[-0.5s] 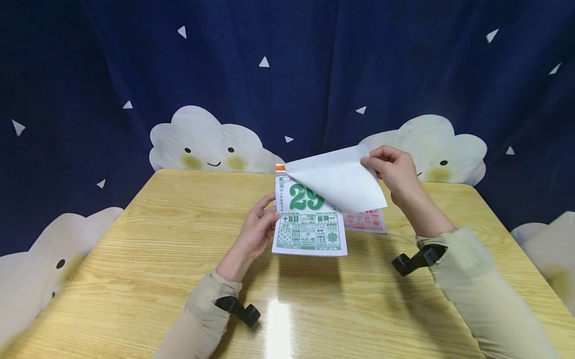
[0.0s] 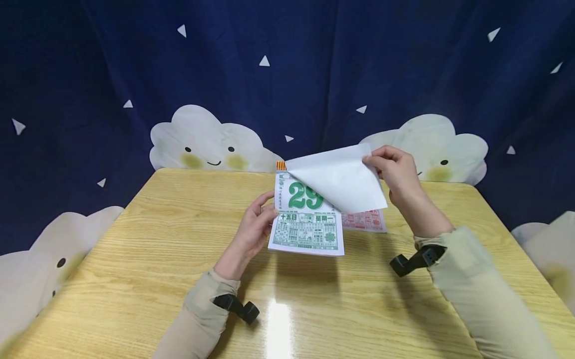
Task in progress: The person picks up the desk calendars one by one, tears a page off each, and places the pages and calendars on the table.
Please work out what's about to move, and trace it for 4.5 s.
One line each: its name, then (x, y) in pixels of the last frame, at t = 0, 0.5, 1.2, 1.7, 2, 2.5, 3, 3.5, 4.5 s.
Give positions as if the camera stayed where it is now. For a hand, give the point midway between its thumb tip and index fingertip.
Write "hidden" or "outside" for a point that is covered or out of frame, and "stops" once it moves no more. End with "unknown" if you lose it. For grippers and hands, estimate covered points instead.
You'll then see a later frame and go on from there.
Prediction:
green-printed tear-off calendar: (307, 209) (300, 206) (291, 204) (293, 203) (274, 207) (279, 217) (284, 230) (289, 251) (291, 272)
calendar page 28 with food picture: (342, 177) (344, 162) (366, 148) (387, 141) (414, 147) (415, 157) (412, 173) (405, 202) (370, 243)
left hand: (281, 202) (275, 200) (269, 199) (266, 199) (251, 202) (255, 210) (260, 221) (268, 236) (270, 259)
right hand: (368, 156) (377, 146) (407, 139) (432, 140) (458, 145) (460, 153) (453, 164) (438, 185) (385, 251)

